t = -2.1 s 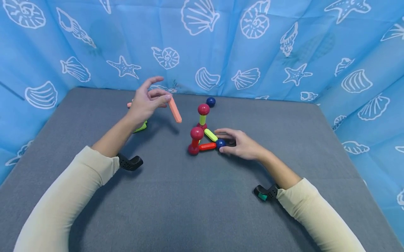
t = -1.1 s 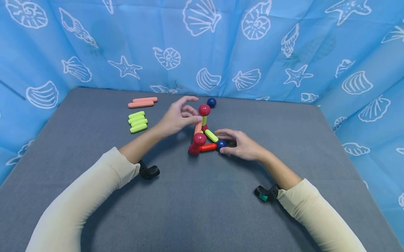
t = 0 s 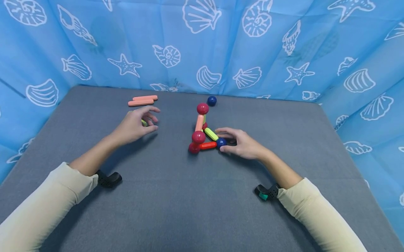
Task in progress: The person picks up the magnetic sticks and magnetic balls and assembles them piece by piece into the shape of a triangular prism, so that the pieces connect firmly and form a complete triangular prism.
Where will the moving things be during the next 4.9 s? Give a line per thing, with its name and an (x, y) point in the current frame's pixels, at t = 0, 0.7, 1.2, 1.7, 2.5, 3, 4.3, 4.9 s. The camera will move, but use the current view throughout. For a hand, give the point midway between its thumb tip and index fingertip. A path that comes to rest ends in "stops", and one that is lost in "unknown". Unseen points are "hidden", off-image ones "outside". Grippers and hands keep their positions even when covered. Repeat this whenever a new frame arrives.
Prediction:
short lime magnetic stick: (139, 127) (139, 127) (159, 120) (191, 121) (201, 121) (201, 121) (197, 118) (198, 116)
left hand: (162, 120) (140, 125) (158, 112) (192, 108) (201, 108) (201, 107) (200, 128) (198, 133)

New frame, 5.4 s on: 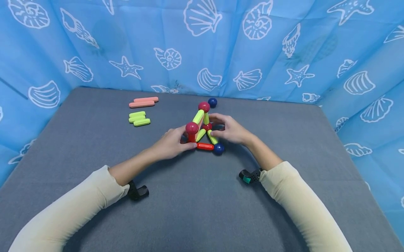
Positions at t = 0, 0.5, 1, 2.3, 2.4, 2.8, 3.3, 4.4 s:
short lime magnetic stick: (198, 117) (205, 119) (209, 119) stops
short lime magnetic stick: (141, 122) (141, 122) (141, 122) (147, 124) (153, 126) (187, 140) (206, 150) (208, 152)
left hand: (200, 138) (200, 139) (201, 133) (153, 123) (158, 124) (191, 139) (213, 151) (198, 133)
right hand: (212, 125) (218, 128) (223, 133) (223, 136) (223, 135) (223, 135) (222, 135) (226, 123)

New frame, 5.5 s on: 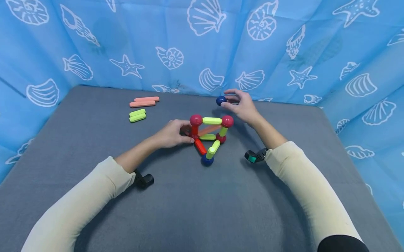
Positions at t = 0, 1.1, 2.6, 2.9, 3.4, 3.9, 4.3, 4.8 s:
blue magnetic ball: (221, 101) (211, 143) stops
left hand: (199, 136) (199, 135) (190, 130) (156, 115) (145, 110) (136, 100) (136, 101) (140, 94)
right hand: (227, 98) (217, 143) (226, 135) stops

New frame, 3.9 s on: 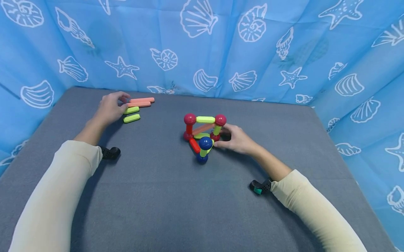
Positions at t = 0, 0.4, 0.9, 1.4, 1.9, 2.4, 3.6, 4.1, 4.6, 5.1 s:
long salmon magnetic stick: (138, 104) (138, 104) (140, 104) (159, 116) (185, 138) (195, 140) stops
short lime magnetic stick: (132, 118) (132, 118) (132, 118) (132, 118) (132, 118) (132, 118) (132, 118) (131, 118) (130, 119) (151, 117)
left hand: (131, 100) (131, 102) (135, 94) (156, 100) (180, 119) (192, 122) (193, 133) (152, 118) (131, 117) (152, 115)

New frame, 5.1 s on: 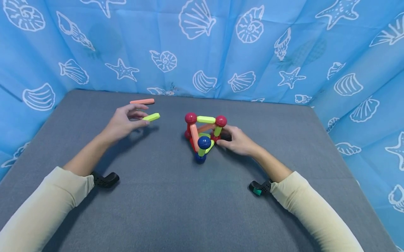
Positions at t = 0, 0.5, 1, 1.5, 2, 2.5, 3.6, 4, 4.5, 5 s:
short lime magnetic stick: (206, 120) (206, 120) (206, 120) (206, 120) (206, 120) (209, 121) (214, 120) stops
short lime magnetic stick: (201, 152) (201, 152) (201, 152) (201, 152) (201, 152) (195, 150) (187, 133) stops
blue magnetic ball: (204, 143) (204, 143) (204, 143) (204, 143) (204, 143) (197, 141) (187, 123) stops
long salmon magnetic stick: (194, 137) (194, 137) (194, 137) (194, 137) (194, 137) (190, 134) (197, 126) stops
short lime magnetic stick: (151, 118) (177, 125) (188, 130) (196, 131) (196, 130) (196, 127) (200, 116) stops
left hand: (152, 116) (176, 122) (187, 121) (193, 119) (191, 122) (197, 140) (190, 129) (173, 117) (138, 95) (137, 98)

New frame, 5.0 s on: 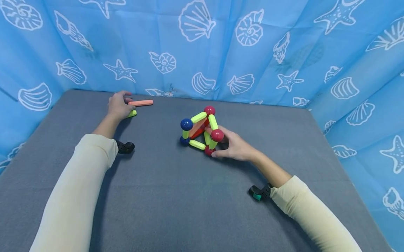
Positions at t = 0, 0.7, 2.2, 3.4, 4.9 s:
long salmon magnetic stick: (141, 103) (156, 104) (198, 141) (197, 138) (197, 138)
left hand: (136, 99) (151, 92) (189, 127) (194, 121) (125, 109)

